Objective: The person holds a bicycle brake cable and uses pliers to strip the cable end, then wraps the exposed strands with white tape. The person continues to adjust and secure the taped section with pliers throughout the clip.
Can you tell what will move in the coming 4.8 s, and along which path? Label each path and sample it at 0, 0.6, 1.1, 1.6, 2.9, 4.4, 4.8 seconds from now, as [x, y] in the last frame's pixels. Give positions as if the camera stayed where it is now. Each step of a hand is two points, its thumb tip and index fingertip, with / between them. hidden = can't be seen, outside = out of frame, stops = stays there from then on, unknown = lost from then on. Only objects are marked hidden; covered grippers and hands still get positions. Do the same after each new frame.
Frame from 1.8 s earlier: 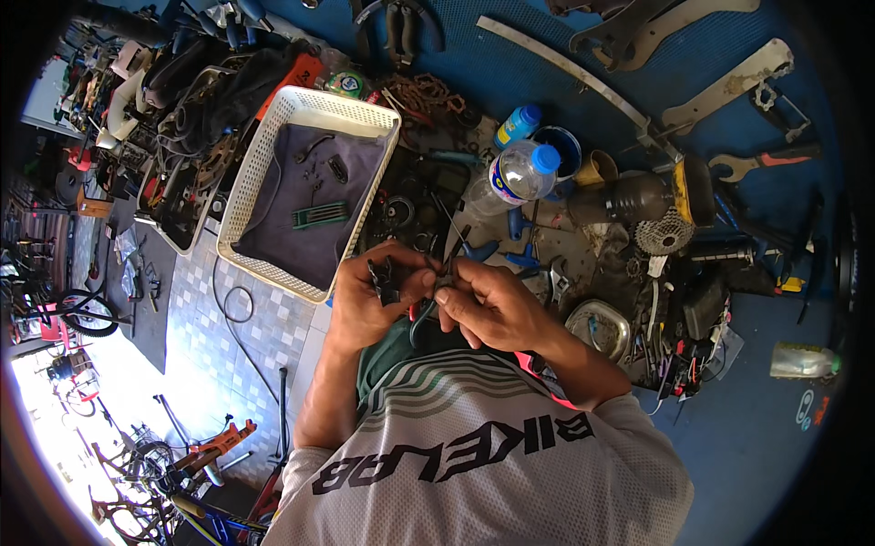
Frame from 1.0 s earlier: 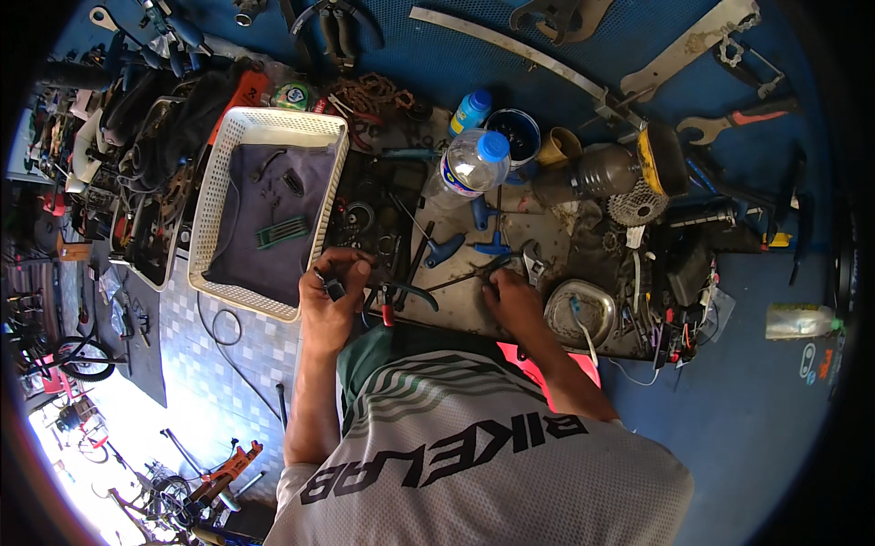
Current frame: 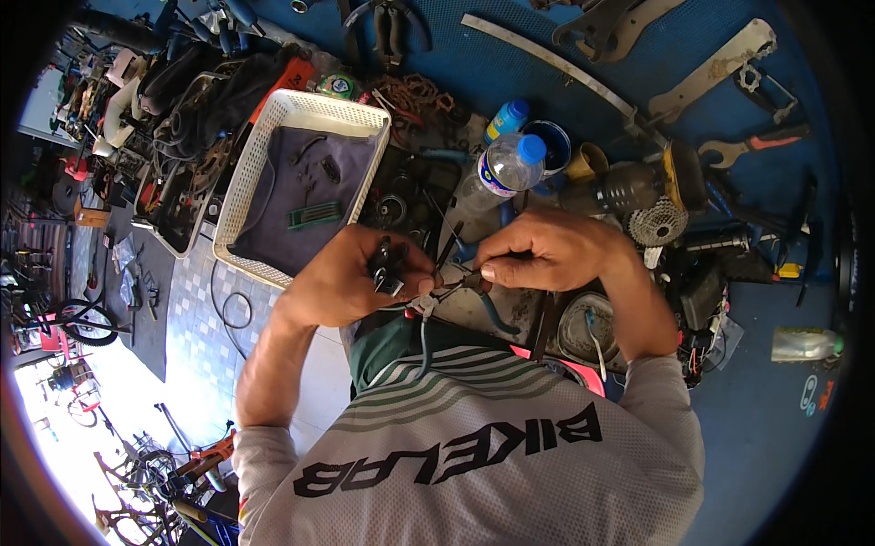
small black bicycle component: [387, 266] [415, 268] [420, 267] [423, 268] [354, 245] [371, 295] [372, 290]
teal-handled pliers: [440, 306] [436, 315] [436, 315] [438, 316] [426, 256] [421, 306] [385, 304]
left hand: [427, 289]/[424, 282] [436, 305]/[424, 292] [434, 296]/[405, 283] [437, 304]/[412, 285] [402, 232]/[405, 222] [406, 303]/[415, 255] [403, 301]/[403, 245]
right hand: [490, 280]/[490, 283] [476, 301]/[493, 299] [473, 302]/[490, 300] [475, 307]/[491, 300] [477, 252]/[409, 261] [467, 313]/[470, 269] [452, 303]/[444, 263]

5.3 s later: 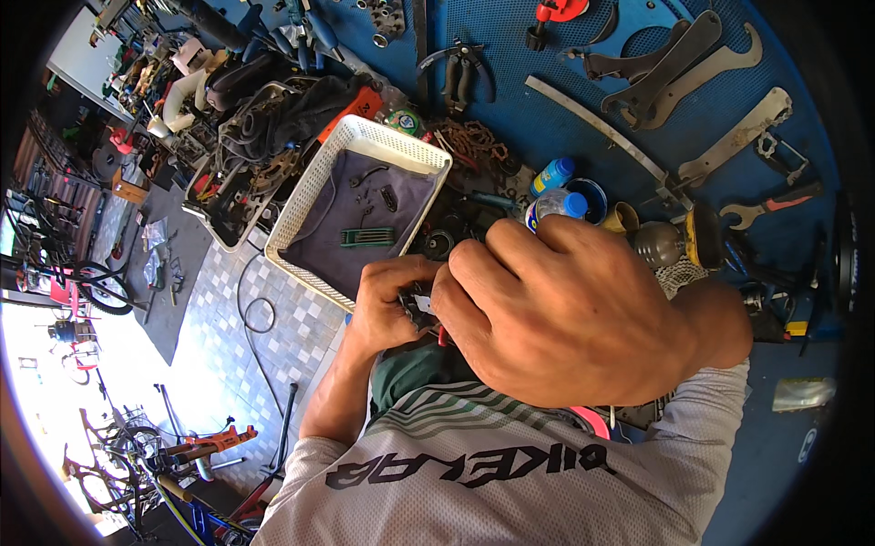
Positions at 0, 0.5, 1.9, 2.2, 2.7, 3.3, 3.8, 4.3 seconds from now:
small black bicycle component: [417, 307] [406, 305] [396, 313] [382, 301] [407, 291] [420, 306] [413, 303] [407, 302]
teal-handled pliers: [429, 306] [410, 306] [420, 247] [406, 231] [446, 239] [448, 288] [423, 282] [400, 280]
left hand: [447, 314]/[448, 271] [444, 305]/[431, 270] [440, 283]/[427, 278] [417, 262]/[407, 262] [443, 264]/[419, 248] [470, 314]/[452, 274] [466, 304]/[450, 270] [456, 293]/[442, 266]
right hand: [490, 309]/[488, 281] [470, 309]/[474, 282] [464, 233]/[399, 218] [463, 220]/[481, 74] [422, 281]/[486, 103] [504, 395]/[467, 154] [447, 362]/[413, 191] [417, 364]/[359, 203]

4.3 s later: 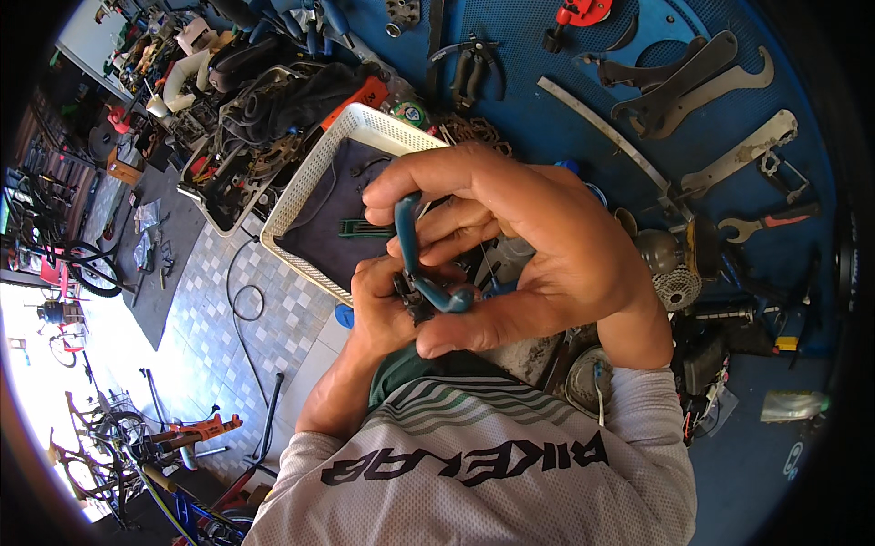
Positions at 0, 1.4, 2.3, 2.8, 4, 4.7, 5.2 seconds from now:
small black bicycle component: [410, 296] [399, 313] stops
teal-handled pliers: [421, 273] [417, 336] [434, 362] [430, 350] [419, 344] [429, 364] [431, 348]
left hand: [461, 289]/[448, 261] [442, 293]/[425, 271] [440, 304]/[408, 291] [443, 311]/[413, 282] [439, 296]/[414, 271] [443, 308]/[417, 290] [450, 308]/[421, 290]
right hand: [432, 362]/[383, 190] [433, 411]/[377, 277] [439, 416]/[421, 311] [438, 409]/[423, 293] [430, 408]/[424, 301] [429, 409]/[431, 324] [437, 410]/[447, 319]

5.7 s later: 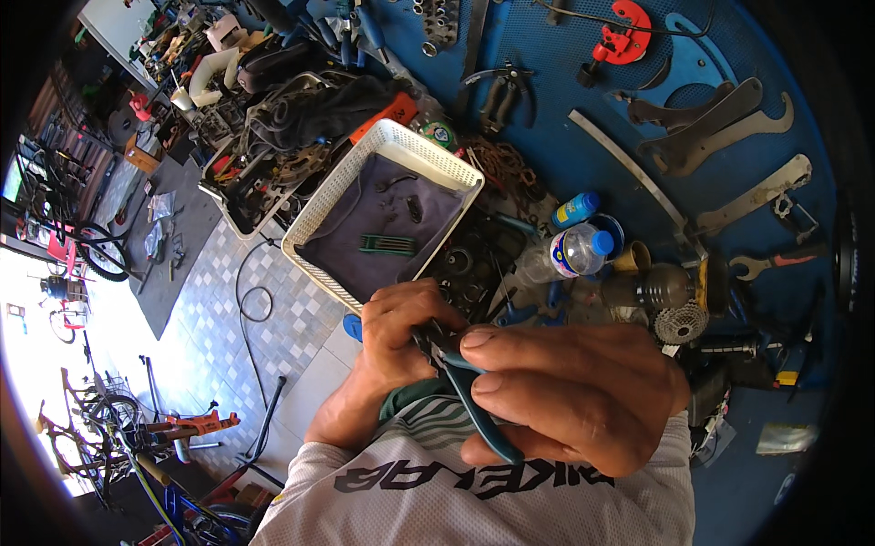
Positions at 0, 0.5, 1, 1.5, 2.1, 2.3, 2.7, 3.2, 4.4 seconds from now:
small black bicycle component: [429, 341] [428, 338] [434, 336] [430, 334] [434, 329] [436, 332] [434, 331] [433, 326] [416, 322]
teal-handled pliers: [462, 377] [461, 372] [466, 372] [472, 364] [462, 364] [462, 362] [461, 356] [462, 347] [560, 347]
left hand: [472, 340]/[453, 321] [471, 336]/[450, 320] [468, 333]/[455, 317] [473, 335]/[454, 315] [477, 322]/[457, 313] [478, 330]/[456, 314] [478, 339]/[453, 318] [480, 332]/[456, 313] [462, 323]/[433, 324]
right hand: [455, 435]/[491, 378] [454, 433]/[489, 369] [455, 437]/[495, 366] [476, 452]/[529, 360] [454, 437]/[512, 333] [453, 427]/[496, 319] [463, 428]/[479, 319] [474, 441]/[486, 302] [548, 345]/[555, 337]

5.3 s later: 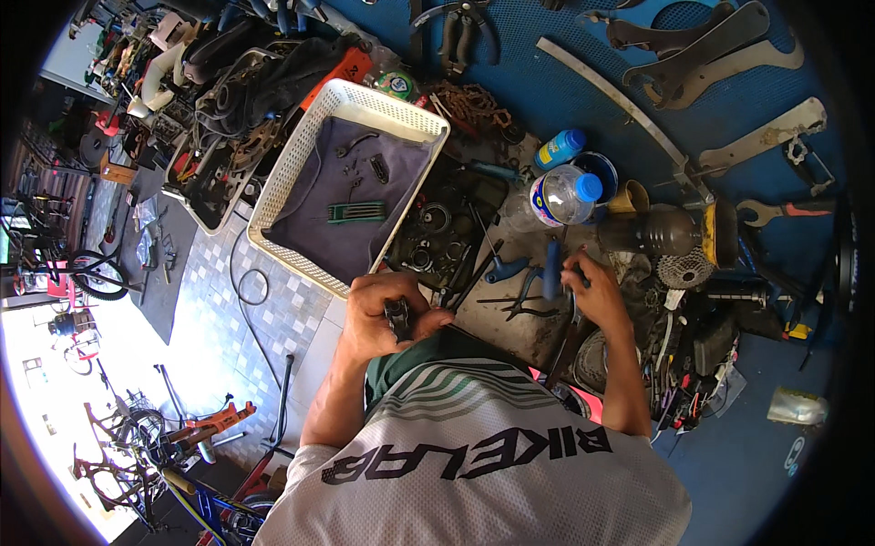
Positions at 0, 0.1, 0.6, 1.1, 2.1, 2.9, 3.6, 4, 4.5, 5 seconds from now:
small black bicycle component: [398, 318] [401, 316] [412, 304] [408, 307] [410, 310] [407, 315] [398, 313] [404, 317] [400, 321] [398, 324]
teal-handled pliers: [577, 280] [582, 295] [598, 274] [565, 356] hidden hidden [543, 304] [547, 302] [488, 296] [480, 289]
blue T-handle hex key: [552, 269] [557, 305] [640, 217] [610, 345] [509, 323] [504, 330] [512, 309] stops
left hand: [449, 315]/[419, 315] [452, 317]/[421, 316] [462, 309]/[431, 305] [461, 305]/[431, 300] [450, 317]/[427, 293] [447, 320]/[428, 294] [454, 311]/[420, 307] [467, 327]/[444, 303] [460, 313]/[444, 273] [454, 305]/[445, 268]
right hand: [568, 275]/[568, 268] [563, 292]/[562, 285] [586, 276]/[580, 260] [487, 339]/[488, 325] [445, 326]/[436, 316] [441, 333]/[432, 318] [554, 308]/[551, 299] [528, 347]/[519, 265] [558, 408]/[510, 211] [519, 373]/[526, 157]

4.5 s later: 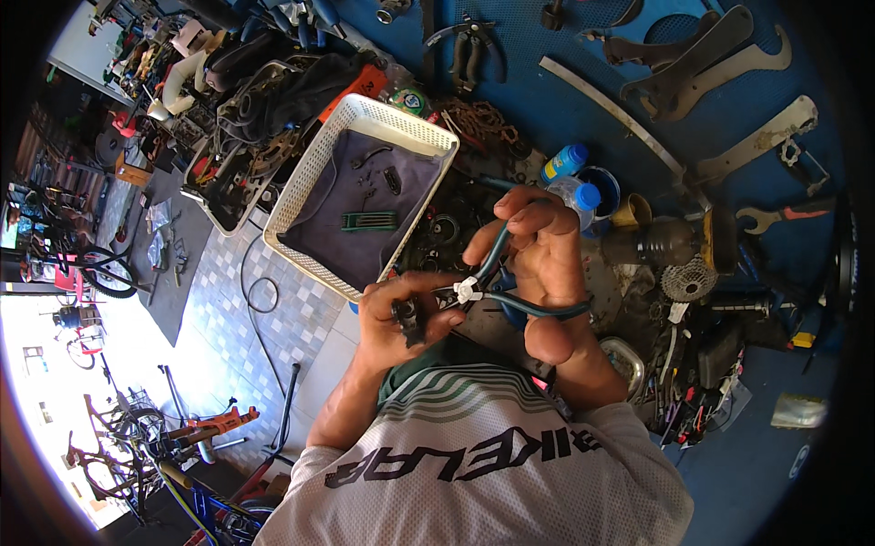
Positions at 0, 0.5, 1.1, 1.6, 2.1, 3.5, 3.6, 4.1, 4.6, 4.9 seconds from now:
teal-handled pliers: [488, 287] [481, 283] [484, 305] [433, 334] [428, 330] [425, 357] [425, 360] [428, 356] [431, 351] [446, 341]
left hand: [464, 314]/[450, 275] [459, 305]/[450, 269] [450, 305]/[449, 267] [451, 314]/[436, 277] [452, 313]/[437, 284] [447, 326]/[437, 294] [447, 327]/[440, 290] [448, 327]/[449, 279] [448, 329]/[453, 287] [454, 331]/[454, 291]
right hand: [554, 394]/[509, 211] [518, 365]/[524, 164] [513, 395]/[535, 212] [450, 411]/[440, 279] [445, 394]/[430, 281] [440, 405]/[430, 314] [449, 402]/[423, 308] [445, 408]/[438, 323] [445, 401]/[439, 327] [434, 411]/[442, 311]

